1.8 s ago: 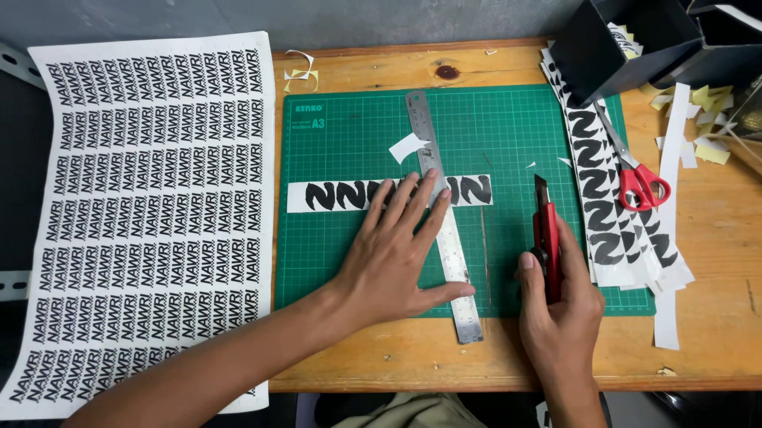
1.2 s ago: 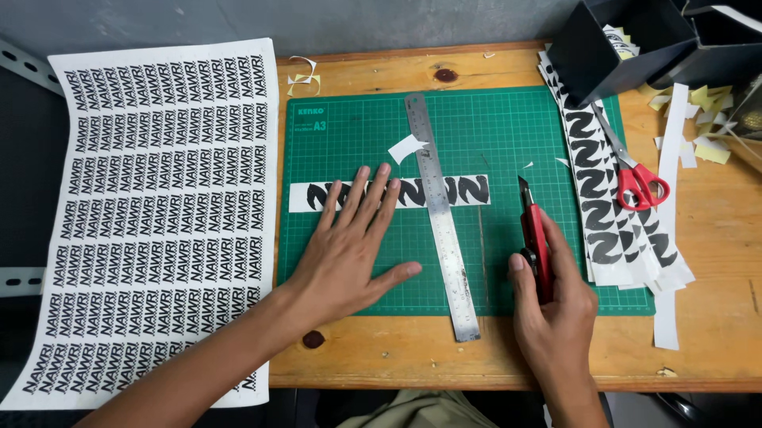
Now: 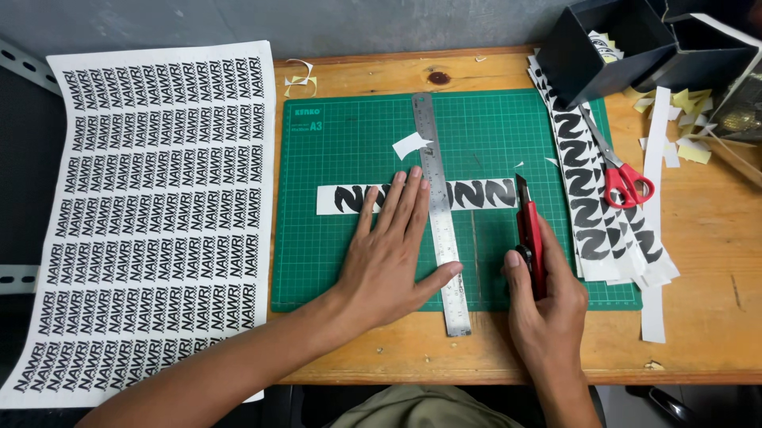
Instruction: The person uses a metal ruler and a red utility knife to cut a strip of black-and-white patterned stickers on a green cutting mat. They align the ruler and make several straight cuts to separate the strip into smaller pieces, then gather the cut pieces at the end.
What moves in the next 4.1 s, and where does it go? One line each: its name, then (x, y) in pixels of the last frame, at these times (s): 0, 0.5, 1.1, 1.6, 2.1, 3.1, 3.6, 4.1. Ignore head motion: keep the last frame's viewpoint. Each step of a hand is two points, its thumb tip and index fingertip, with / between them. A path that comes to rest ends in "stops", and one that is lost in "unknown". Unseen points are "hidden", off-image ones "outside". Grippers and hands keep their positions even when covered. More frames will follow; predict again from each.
red utility knife: (530, 235) (516, 239) (496, 253) (521, 250) stops
metal ruler: (439, 214) (440, 213) (444, 206) (446, 200) stops
left hand: (462, 264)/(428, 181) (456, 263)/(438, 185) (458, 258)/(446, 179) (457, 251)/(447, 174) (456, 249)/(447, 175) stops
right hand: (514, 257)/(534, 215) (505, 259)/(528, 215) (469, 274)/(500, 227) (494, 268)/(526, 223) stops

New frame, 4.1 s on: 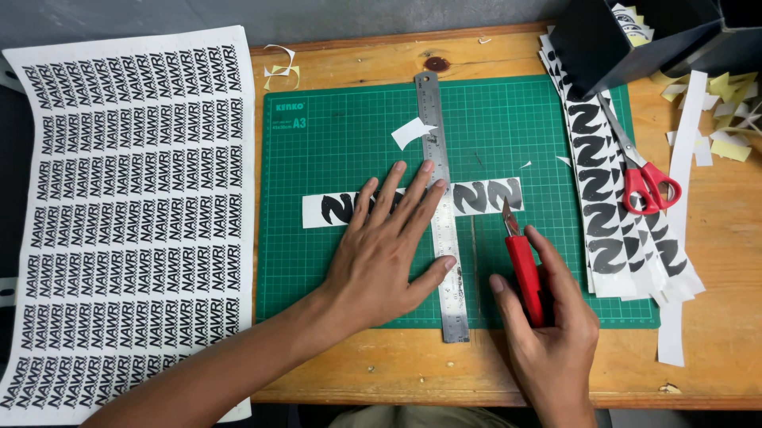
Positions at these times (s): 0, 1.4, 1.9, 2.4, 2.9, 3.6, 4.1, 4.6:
red utility knife: (522, 262) (521, 262) (522, 262) (522, 262) (522, 261) (522, 233) (469, 226) (462, 227)
left hand: (453, 257)/(446, 181) (457, 270)/(443, 180) (458, 271)/(444, 182) (458, 271)/(444, 182) (459, 270)/(443, 182) (454, 272)/(442, 185) stops
right hand: (497, 283)/(530, 233) (497, 281)/(528, 233) (497, 281)/(528, 233) (497, 281)/(528, 233) (497, 280)/(529, 232) (508, 257)/(520, 197) (461, 252)/(471, 192) (455, 253)/(465, 191)

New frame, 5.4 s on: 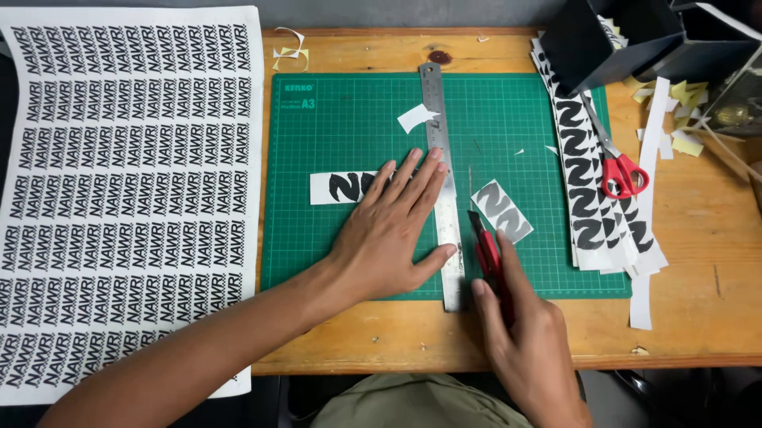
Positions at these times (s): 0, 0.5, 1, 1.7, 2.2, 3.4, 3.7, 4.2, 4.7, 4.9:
red utility knife: (489, 258) (539, 221) (543, 214) (551, 217) (551, 196) (530, 215) (530, 215) (528, 216) (484, 271) (452, 287)
metal ruler: (443, 188) (442, 187) (444, 186) (422, 193) (421, 194) (423, 193) (422, 193) (421, 193) (421, 187) (422, 186)
black-and-white sticker strip: (381, 187) (381, 187) (381, 187) (383, 186) (385, 189) (398, 184) stops
sticker piece with two N logos: (502, 213) (502, 213) (503, 211) (501, 210) (528, 173) stops
left hand: (456, 249)/(447, 165) (455, 248)/(445, 165) (463, 251)/(460, 173) (456, 243)/(439, 182) (436, 223)/(440, 181) (428, 228)/(429, 155) (429, 232)/(426, 155) (426, 229)/(421, 155) stops
right hand: (481, 290)/(498, 233) (524, 247)/(538, 213) (508, 242)/(554, 188) (513, 243)/(556, 192) (524, 215)/(559, 180) (507, 232)/(522, 210) (507, 231)/(522, 209) (506, 233)/(519, 211) (460, 270)/(476, 258) (444, 284)/(457, 279)

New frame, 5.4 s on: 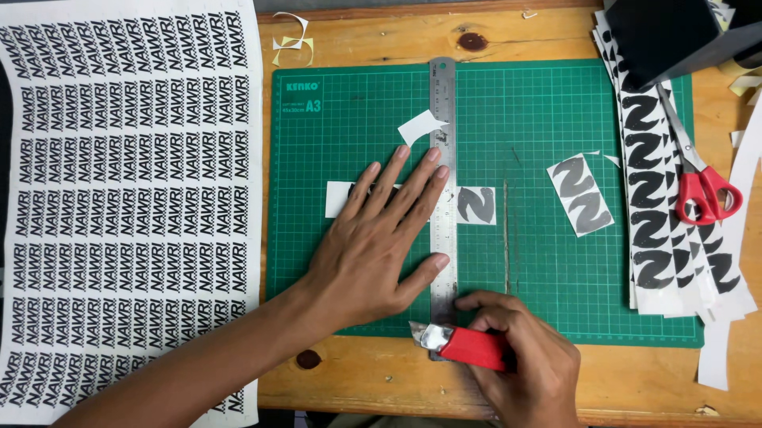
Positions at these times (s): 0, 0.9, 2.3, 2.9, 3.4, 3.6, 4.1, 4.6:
red utility knife: (467, 346) (468, 343) (559, 276) (521, 259) (522, 261) (549, 260) (483, 231) (468, 229)
left hand: (448, 258)/(449, 170) (449, 254)/(451, 171) (451, 261)/(442, 200) (452, 255)/(448, 189) (457, 264)/(449, 191) (460, 267)/(449, 192) (456, 268)/(435, 213) (450, 266)/(435, 213)
right hand: (457, 329)/(479, 336) (458, 326)/(478, 331) (519, 280)/(531, 261) (500, 269)/(517, 259) (499, 267)/(517, 259) (513, 263)/(534, 242) (477, 268)/(497, 203) (461, 263)/(478, 199)

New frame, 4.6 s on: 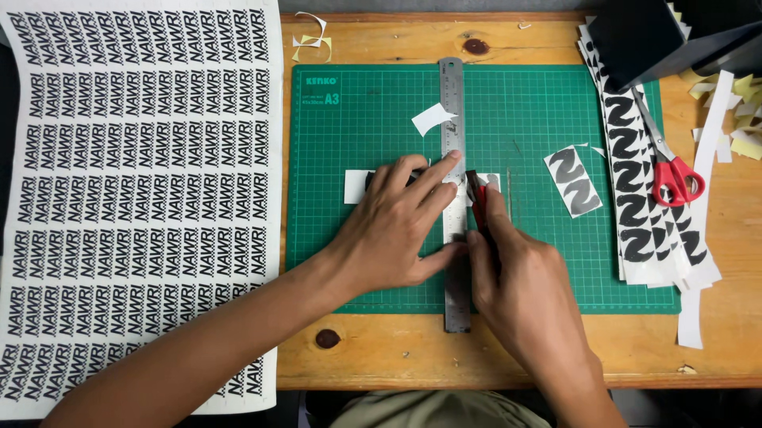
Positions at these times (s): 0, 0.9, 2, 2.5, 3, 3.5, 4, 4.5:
red utility knife: (480, 209) (492, 237) (471, 212) (482, 252) (504, 215) (513, 215) (485, 240) (476, 244)
left hand: (462, 245)/(450, 195) (468, 248)/(447, 199) (458, 245)/(447, 199) (462, 244)/(447, 200) (457, 238)/(444, 199) (456, 237)/(440, 203) stops
right hand: (474, 240)/(487, 183) (491, 270)/(500, 214) (464, 251)/(475, 191) (477, 291)/(488, 227) (503, 246)/(503, 203) (515, 240)/(514, 192) (485, 275)/(497, 220) (465, 284)/(484, 230)

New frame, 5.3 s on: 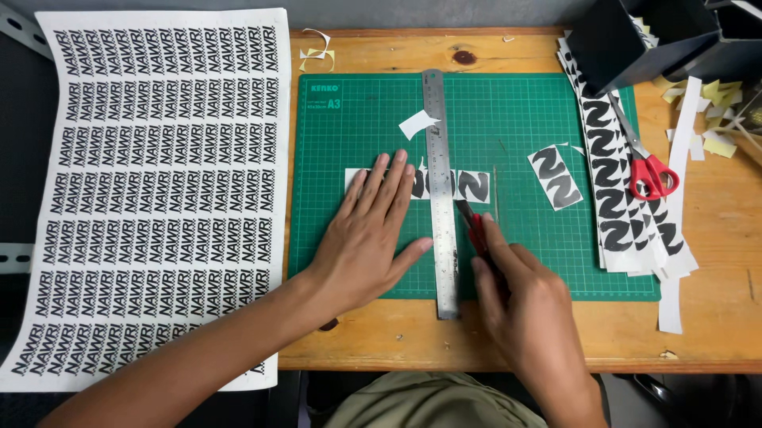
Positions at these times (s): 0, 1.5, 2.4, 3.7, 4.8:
red utility knife: (477, 235) (510, 222) (506, 221) (498, 221) (498, 222)
black-and-white sticker strip: (399, 185) (428, 184) stops
sticker piece with one N logo: (473, 187) (507, 163) stops
left hand: (433, 240)/(414, 167) (456, 239)/(448, 173) (447, 241)/(443, 173) (455, 249)/(444, 172) (455, 250)/(445, 172)
right hand: (479, 267)/(485, 214) (507, 244)/(525, 202) (504, 245)/(521, 204) (462, 263)/(514, 197) (461, 263)/(512, 196)

